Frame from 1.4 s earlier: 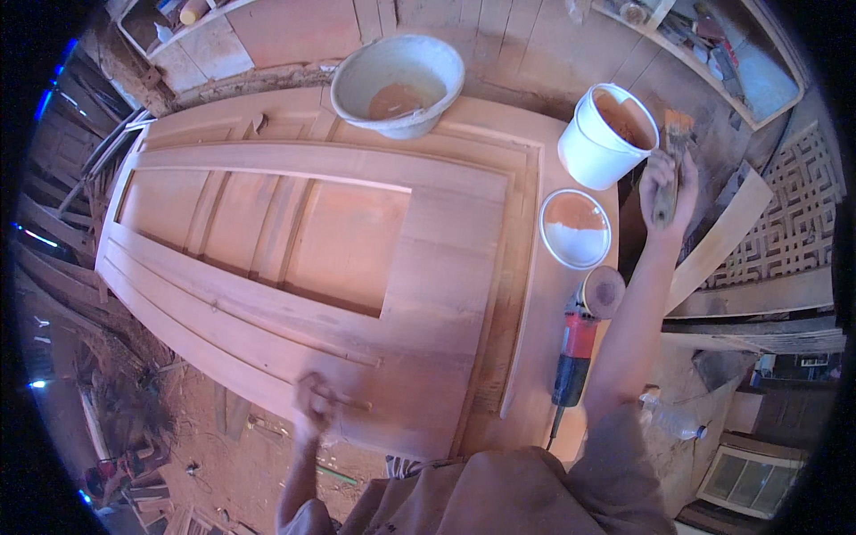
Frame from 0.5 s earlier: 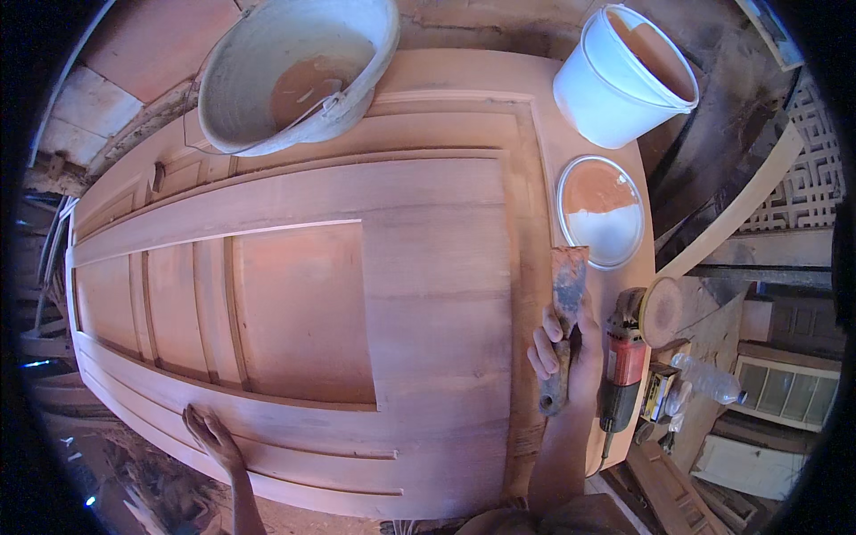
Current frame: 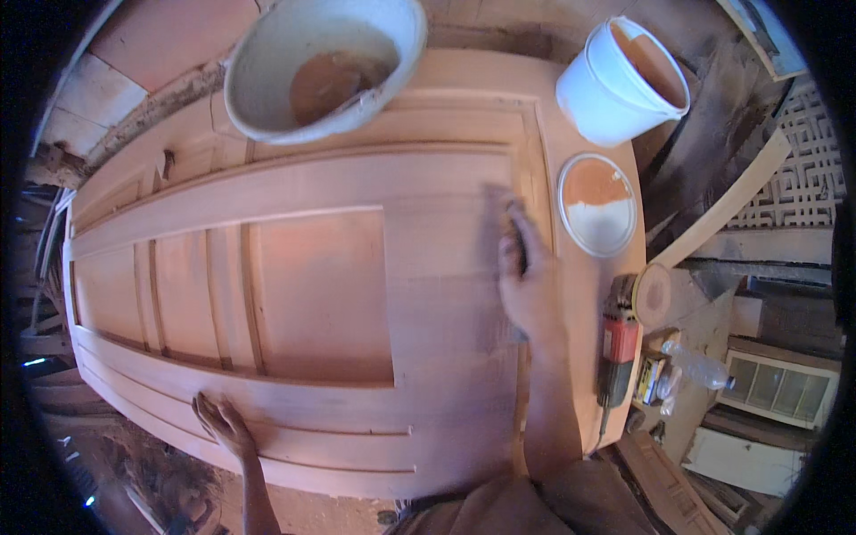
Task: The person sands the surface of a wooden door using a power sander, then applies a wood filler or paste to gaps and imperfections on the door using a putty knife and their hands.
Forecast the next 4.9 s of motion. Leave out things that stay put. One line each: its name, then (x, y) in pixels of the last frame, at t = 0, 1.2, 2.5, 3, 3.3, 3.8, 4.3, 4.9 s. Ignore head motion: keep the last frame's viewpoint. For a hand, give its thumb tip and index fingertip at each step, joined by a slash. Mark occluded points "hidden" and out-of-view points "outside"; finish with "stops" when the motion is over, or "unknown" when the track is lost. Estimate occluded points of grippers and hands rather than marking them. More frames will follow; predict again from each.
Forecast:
putty knife with dark handle: (515, 238) (493, 243) (507, 205) (520, 201) (532, 217) (550, 188) (526, 179) (575, 217)
right hand: (517, 245)/(525, 216) (489, 235)/(493, 208) (506, 215)/(491, 197) (520, 206)/(514, 179) (525, 217)/(521, 193) (534, 191)/(524, 176) (517, 189)/(506, 169) (551, 204)/(541, 185)

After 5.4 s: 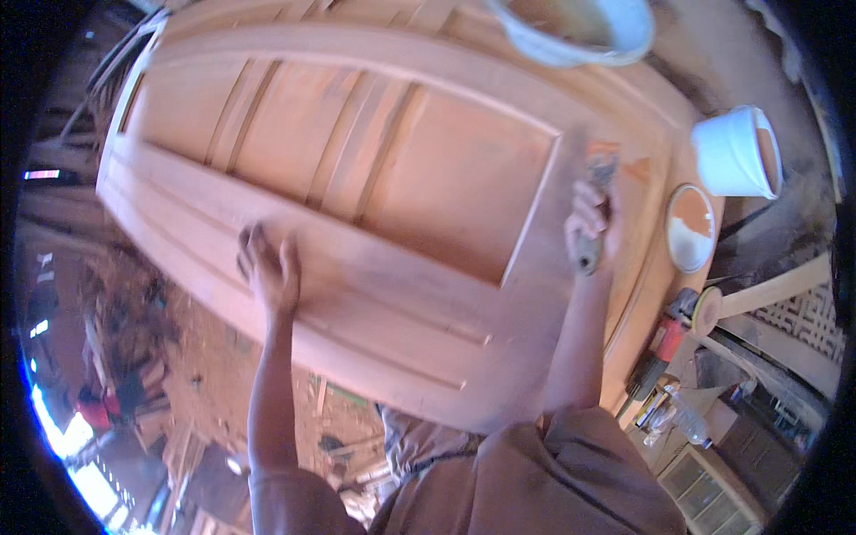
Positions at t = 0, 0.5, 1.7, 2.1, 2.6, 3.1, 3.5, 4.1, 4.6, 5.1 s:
putty knife with dark handle: (594, 205) (626, 270) (545, 166) (548, 161) (572, 169) (569, 142) (611, 163) (554, 161) (569, 168) (590, 171)
left hand: (288, 243)/(257, 226) (291, 236)/(257, 222) (291, 225)/(278, 194) stops
right hand: (615, 186)/(601, 188) (651, 254)/(636, 252) (544, 162)/(564, 144) (548, 151)/(565, 139) (568, 159)/(577, 148) (563, 141)/(566, 128) (607, 165)/(605, 152) (550, 154)/(562, 137) (571, 156)/(577, 140) (586, 167)/(598, 152)

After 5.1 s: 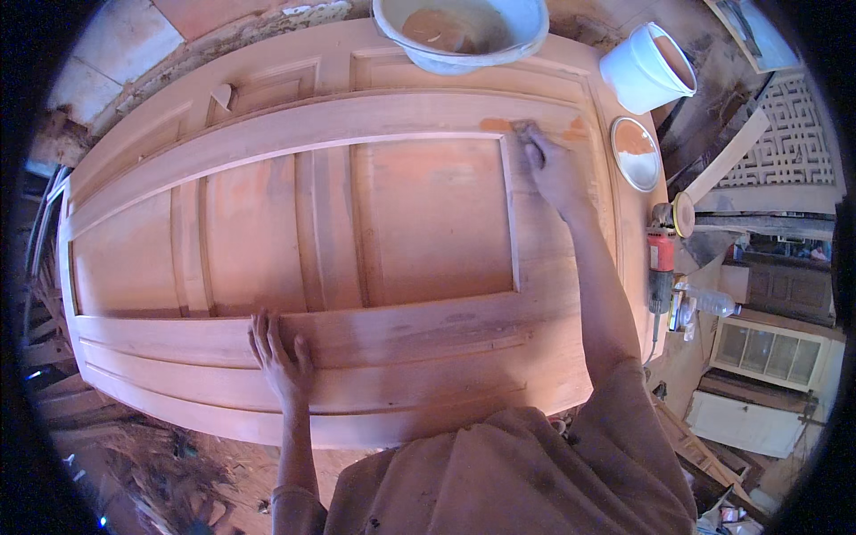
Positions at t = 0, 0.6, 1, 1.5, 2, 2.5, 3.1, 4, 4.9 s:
putty knife with dark handle: (534, 152) (509, 128) (584, 134) (502, 157) (523, 166) (508, 128) (535, 164) (467, 132) (449, 130)
right hand: (529, 151)/(531, 132) (499, 135)/(488, 123) (563, 141)/(554, 127) (495, 152)/(499, 134) (521, 159)/(524, 147) (497, 136)/(489, 126) (508, 147)/(512, 127) (460, 141)/(453, 129) (447, 135)/(443, 123)

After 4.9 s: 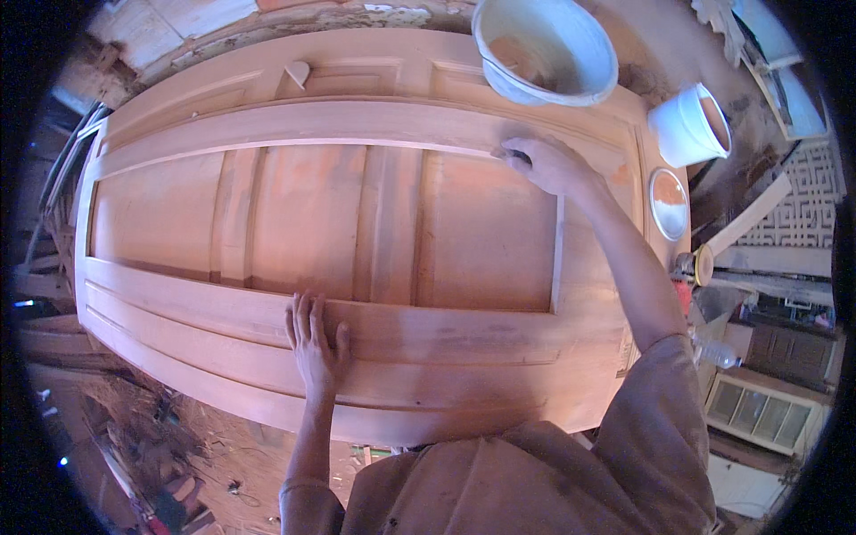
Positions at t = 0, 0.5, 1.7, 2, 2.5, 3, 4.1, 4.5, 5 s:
putty knife with dark handle: (519, 156) (587, 217) (423, 409) (416, 407) (430, 238) (476, 200) (431, 171) (431, 173) (423, 165)
left hand: (341, 325)/(319, 298) (353, 321)/(325, 293) (228, 369)/(208, 344) (227, 368)/(211, 343) (229, 376)/(214, 351) (209, 320)/(199, 299) (315, 268)/(325, 223) (232, 311)/(224, 281) (234, 310)/(229, 282)
right hand: (518, 161)/(514, 149) (580, 176)/(563, 194) (451, 394)/(426, 397) (449, 394)/(426, 384) (418, 215)/(443, 195) (477, 167)/(494, 164) (429, 172)/(443, 147) (426, 172)/(436, 150) (415, 169)/(427, 147)

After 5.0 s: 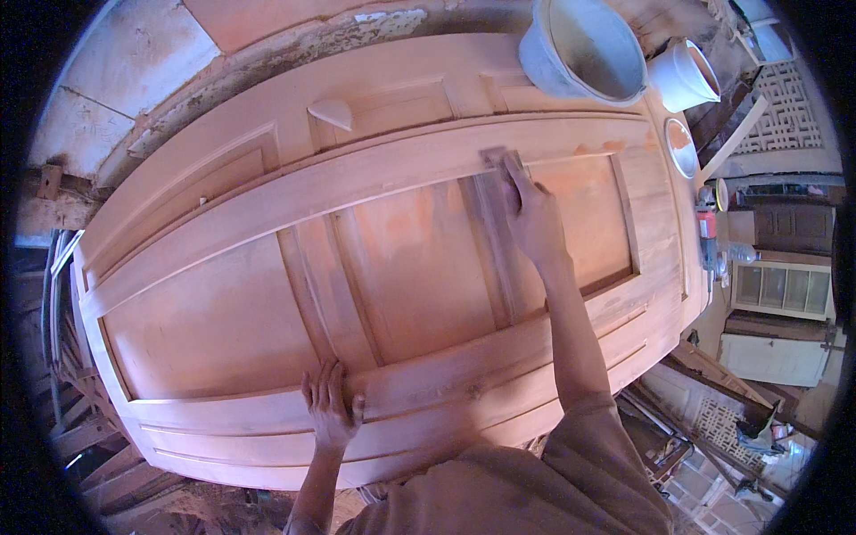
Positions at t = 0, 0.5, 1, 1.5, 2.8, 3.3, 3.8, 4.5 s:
putty knife with dark handle: (511, 183) (506, 172) (568, 160) (518, 188) (474, 242) (405, 213) (426, 214) (420, 184)
left hand: (364, 393)/(337, 366) (362, 390)/(337, 365) (362, 390)/(338, 369) (364, 391)/(340, 368) (329, 401)/(302, 378) (263, 414)/(239, 393) stops
right hand: (506, 189)/(506, 164) (503, 177)/(489, 155) (556, 164)/(546, 152) (513, 190)/(514, 159) (461, 219)/(466, 185) (402, 215)/(408, 185) (422, 214)/(425, 186) (416, 194)/(405, 169)

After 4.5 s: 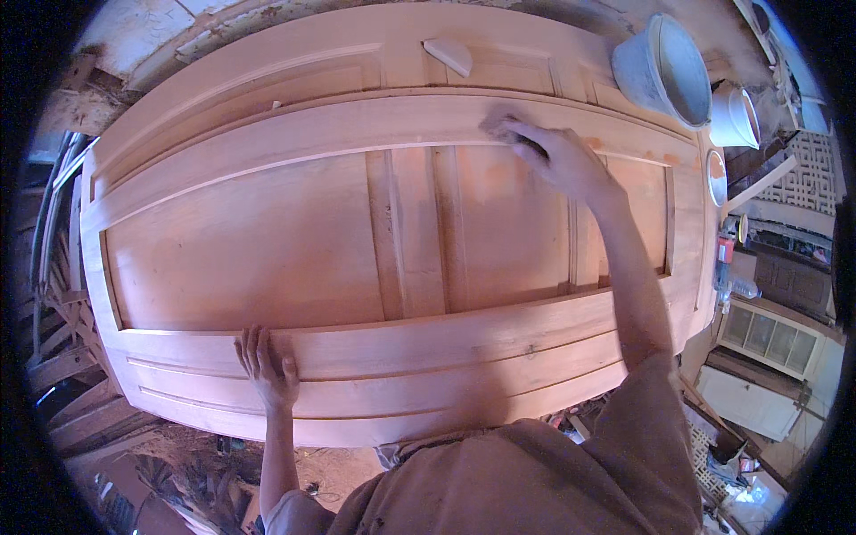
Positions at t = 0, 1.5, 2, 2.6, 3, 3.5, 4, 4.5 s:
putty knife with dark handle: (527, 143) (530, 170) (507, 142) (531, 183) (462, 183) (531, 275) (513, 338) (599, 408)
left hand: (288, 354)/(261, 329) (284, 356)/(263, 331) (284, 354)/(264, 330) (289, 349)/(267, 328) (293, 348)/(272, 327) (306, 349)/(280, 328) (306, 337)/(275, 314) (226, 412)/(209, 400)
right hand: (522, 152)/(514, 126) (521, 164)/(525, 135) (508, 145)/(495, 124) (505, 162)/(505, 130) (445, 155)/(455, 124) (556, 251)/(540, 252) (537, 311)/(517, 308) (619, 392)/(611, 393)

